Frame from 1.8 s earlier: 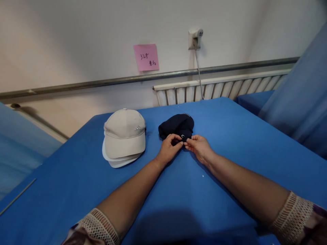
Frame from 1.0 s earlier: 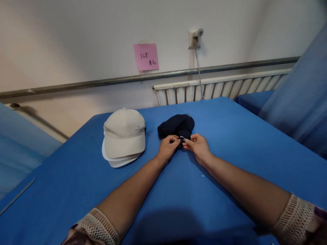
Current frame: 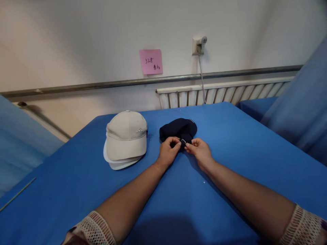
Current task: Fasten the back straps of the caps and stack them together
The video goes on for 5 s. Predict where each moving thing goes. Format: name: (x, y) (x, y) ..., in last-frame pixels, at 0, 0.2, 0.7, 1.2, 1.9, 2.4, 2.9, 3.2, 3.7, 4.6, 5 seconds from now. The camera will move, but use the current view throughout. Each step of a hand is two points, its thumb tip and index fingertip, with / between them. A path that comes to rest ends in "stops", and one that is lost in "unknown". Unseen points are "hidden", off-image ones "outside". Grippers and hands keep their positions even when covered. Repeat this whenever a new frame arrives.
navy baseball cap: (178, 131) (178, 131) (178, 131) (177, 131) (176, 132) (176, 131) (177, 130) (182, 131) (185, 133) (186, 132) (186, 135)
left hand: (181, 143)/(180, 143) (180, 142)/(180, 142) (182, 147)/(183, 142) (182, 146)/(182, 141) (182, 146)/(181, 142) (178, 145)/(180, 142) (181, 147)/(185, 145) (171, 142)/(169, 135) (175, 139)/(174, 138) (167, 134)/(170, 135) (171, 137)/(171, 137)
right hand: (184, 143)/(191, 144) (183, 145)/(189, 145) (187, 141)/(191, 143) (187, 141)/(190, 143) (185, 143)/(189, 145) (183, 144)/(187, 149) (187, 141)/(188, 142) (192, 139)/(196, 139) (196, 136)/(196, 134) (202, 140)/(200, 135) (201, 134)/(201, 133)

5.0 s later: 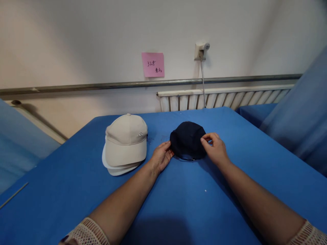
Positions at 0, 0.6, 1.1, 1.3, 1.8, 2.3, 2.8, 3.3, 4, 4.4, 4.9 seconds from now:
navy baseball cap: (188, 140) (188, 140) (184, 143) (184, 145) (184, 149) (185, 149) (185, 154) (186, 154) (184, 159) (180, 169) (178, 167)
left hand: (172, 142)/(173, 142) (173, 142)/(174, 141) (169, 140)/(166, 136) (174, 140)/(172, 133) (176, 140)/(176, 137) (177, 141)/(177, 138) (175, 141)/(178, 136) (172, 140)/(177, 134) (166, 137)/(171, 131) (168, 136)/(173, 133) (164, 133)/(170, 130)
right hand: (203, 140)/(203, 139) (202, 142)/(203, 143) (198, 146)/(199, 150) (189, 156)/(189, 158) (195, 148)/(194, 142) (195, 148)/(192, 144) (196, 155)/(194, 150) (205, 139)/(203, 135) (195, 150)/(200, 153) (195, 156)/(205, 165) (203, 188)/(202, 191)

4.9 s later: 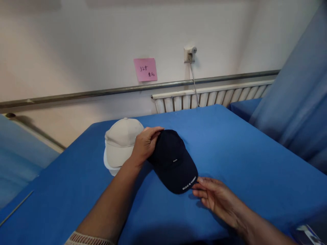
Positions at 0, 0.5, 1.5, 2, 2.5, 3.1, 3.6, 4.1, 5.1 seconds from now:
navy baseball cap: (173, 161) (177, 155) (214, 111) (216, 113) stops
beige baseball cap: (124, 141) (124, 141) (124, 141) (124, 141) (125, 143) (128, 140) (138, 133) (131, 124) (194, 147)
left hand: (159, 133)/(165, 130) (158, 130)/(161, 125) (176, 151)/(179, 150) (177, 154)/(181, 152) (128, 141)/(110, 134) (133, 145)/(111, 133) (137, 143)/(121, 136) (120, 142)/(118, 136) (157, 145)/(164, 145)
right hand: (197, 179)/(197, 182) (199, 166)/(203, 169) (228, 116)/(226, 118) (222, 129)/(225, 127) unknown

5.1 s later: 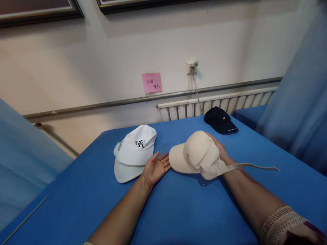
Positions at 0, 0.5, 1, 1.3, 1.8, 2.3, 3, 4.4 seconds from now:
beige baseball cap: (198, 155) (199, 137) (184, 140) (183, 140) (182, 141) (181, 141) (180, 143) (180, 143)
left hand: (161, 153)/(168, 153) (170, 146)/(170, 142) (173, 146)/(168, 141) (170, 151)/(167, 145) (178, 165)/(181, 160) (180, 171)/(182, 169) (178, 158)/(178, 159) (174, 152)/(174, 154)

